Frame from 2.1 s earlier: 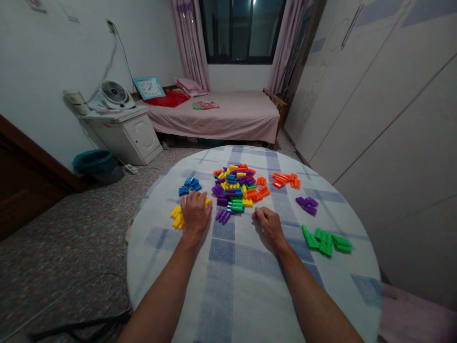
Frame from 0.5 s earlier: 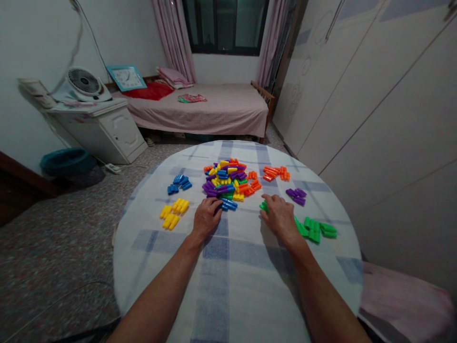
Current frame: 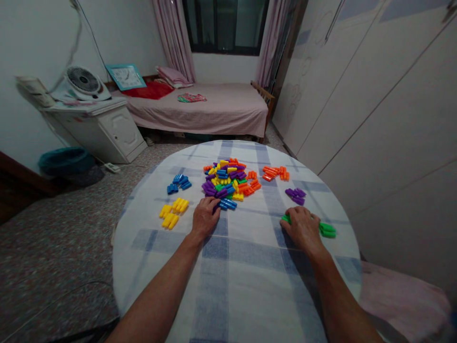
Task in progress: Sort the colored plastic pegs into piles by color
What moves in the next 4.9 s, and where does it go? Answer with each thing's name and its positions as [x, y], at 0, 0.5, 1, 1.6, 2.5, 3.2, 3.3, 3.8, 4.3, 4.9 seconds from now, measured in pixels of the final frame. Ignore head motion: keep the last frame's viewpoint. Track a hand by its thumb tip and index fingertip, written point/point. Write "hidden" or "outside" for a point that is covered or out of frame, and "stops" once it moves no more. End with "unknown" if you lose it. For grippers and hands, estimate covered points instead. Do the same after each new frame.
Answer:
yellow peg block: [238, 197] [238, 197] [240, 197] [246, 197] [253, 195] [218, 202] [214, 201] [187, 204] hidden hidden
left hand: [218, 207]/[221, 201] [216, 205]/[219, 198] [216, 205]/[218, 199] [216, 205]/[218, 198] [214, 204]/[217, 197] [223, 204]/[221, 193] [215, 200]/[215, 191] [183, 199]/[183, 195] [196, 200]/[191, 197] [192, 206]/[191, 206]
right hand: [286, 219]/[287, 217] [241, 202]/[241, 195] [240, 199]/[241, 193] [246, 200]/[248, 192] [253, 198]/[257, 190] [221, 211]/[221, 198] [223, 209]/[224, 197] [258, 194]/[258, 187] [257, 200]/[255, 196] [255, 207]/[251, 205]

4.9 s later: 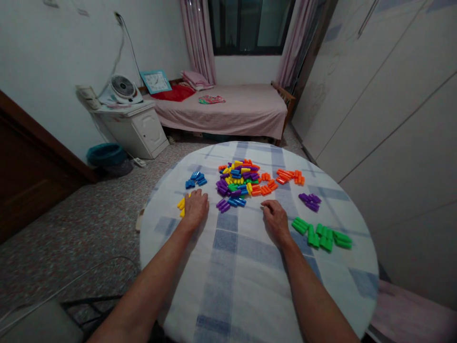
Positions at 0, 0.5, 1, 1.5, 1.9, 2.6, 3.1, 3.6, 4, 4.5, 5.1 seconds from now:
bunch of purple and blue pegs: [237, 192] [237, 192] [237, 192] [234, 194] [230, 197] [257, 191] [317, 195] [326, 203] [326, 204] [330, 203] [330, 203]
left hand: [206, 202]/[206, 201] [227, 196]/[227, 188] [226, 198]/[225, 190] [220, 196]/[225, 191] stops
right hand: [266, 208]/[261, 206] [266, 207]/[261, 206] [266, 206]/[261, 204] [247, 202]/[243, 189] [234, 200]/[233, 195] [255, 197]/[253, 189] [312, 197]/[316, 192] [321, 204]/[328, 199] [321, 204]/[332, 201] [233, 211]/[234, 201] [230, 220]/[230, 213]

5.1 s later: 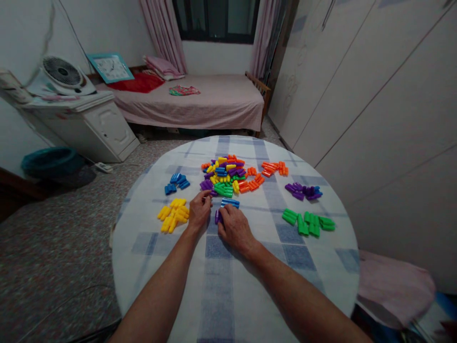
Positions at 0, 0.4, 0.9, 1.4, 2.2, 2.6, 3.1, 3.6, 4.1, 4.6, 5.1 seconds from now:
purple peg block: [218, 216] [239, 207] [303, 195] stops
blue peg block: [226, 202] [226, 202] [226, 202] [226, 202] [227, 205] [178, 184] [168, 183] [165, 186] stops
small blue peg block: [235, 204] [235, 204] [235, 204] [235, 204] [235, 204] [235, 204] [235, 204] [235, 204] [236, 202] [181, 176] [174, 178]
left hand: [210, 197]/[212, 192] [211, 197]/[212, 192] [211, 197]/[213, 192] [211, 197]/[213, 192] [229, 210]/[229, 198] [187, 184]/[180, 177] [172, 185]/[167, 182] [208, 193]/[208, 187] [230, 206]/[230, 201] [181, 179]/[178, 176] [215, 200]/[218, 195]
right hand: [221, 222]/[220, 215] [240, 212]/[242, 205] [299, 198]/[305, 194] [302, 196]/[307, 192] [256, 210]/[253, 209] stops

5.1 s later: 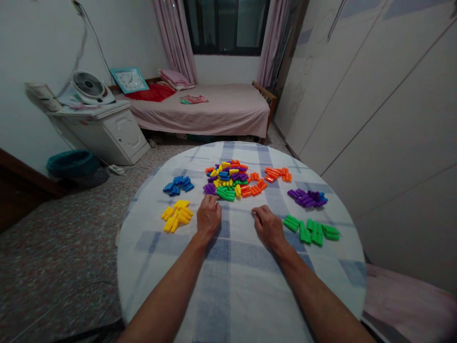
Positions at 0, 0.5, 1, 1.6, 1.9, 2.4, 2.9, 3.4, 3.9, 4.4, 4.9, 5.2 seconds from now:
bunch of green pegs: [226, 193] [222, 192] [232, 211] [290, 226] stops
yellow peg block: [238, 191] [238, 191] [238, 191] [238, 191] [238, 191] [238, 191] [233, 196] [183, 196] [168, 204] stops
left hand: [217, 203]/[220, 198] [215, 204]/[220, 202] [216, 204]/[219, 203] [215, 204]/[219, 202] [215, 205]/[219, 202] [222, 206]/[226, 199] [235, 204]/[237, 192] [187, 198]/[184, 189] [171, 201]/[168, 197] [221, 213]/[222, 212] [226, 207]/[226, 208] [237, 202]/[239, 201]
right hand: [256, 215]/[252, 212] [225, 203]/[220, 191] [231, 214]/[231, 207] [289, 229]/[284, 218] [289, 230]/[284, 217] [254, 212]/[250, 203] [255, 213]/[250, 205] [255, 214]/[249, 207] stops

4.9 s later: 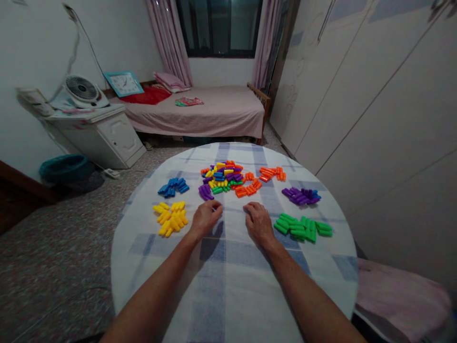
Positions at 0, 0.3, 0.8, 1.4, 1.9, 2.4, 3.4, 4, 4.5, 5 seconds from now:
bunch of orange pegs: [272, 174] [272, 174] [272, 174] [273, 171] [280, 165] [283, 168] stops
orange peg block: [256, 184] [256, 184] [256, 184] [256, 184] [256, 184] [258, 186] [280, 176] [285, 178] stops
orange peg block: [248, 176] [248, 176] [248, 176] [248, 176] [248, 176] [248, 176] [248, 176] [250, 177] [274, 175] [276, 175]
left hand: [220, 207]/[221, 209] [232, 202]/[234, 201] stops
right hand: [249, 215]/[243, 210] [249, 215]/[243, 210] [258, 210]/[253, 201] [263, 176]/[263, 170] [273, 171]/[272, 164] [258, 190]/[253, 183] [278, 178]/[277, 178] [249, 181]/[245, 176] [275, 176]/[273, 174] [250, 199]/[245, 195]

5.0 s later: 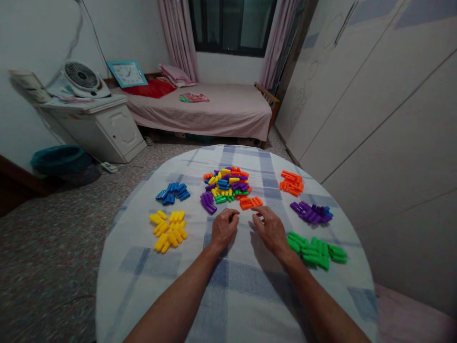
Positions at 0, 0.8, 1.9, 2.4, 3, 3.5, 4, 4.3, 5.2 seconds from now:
long purple peg block: [208, 204] [208, 204] [208, 204] [211, 203] [211, 207] [229, 221] [233, 222] [233, 223] [235, 226]
left hand: [235, 216]/[239, 215] [235, 219]/[239, 216] [236, 219]/[238, 216] [218, 207]/[218, 198] [218, 212]/[209, 200] [225, 211]/[221, 206] [220, 211]/[223, 207] stops
right hand: [257, 214]/[251, 208] [252, 223]/[245, 221] [251, 223]/[244, 220] [252, 223]/[245, 221] [252, 224]/[245, 221] [252, 223]/[245, 221] [237, 231]/[238, 218] [234, 232]/[235, 218] [256, 202]/[258, 199]

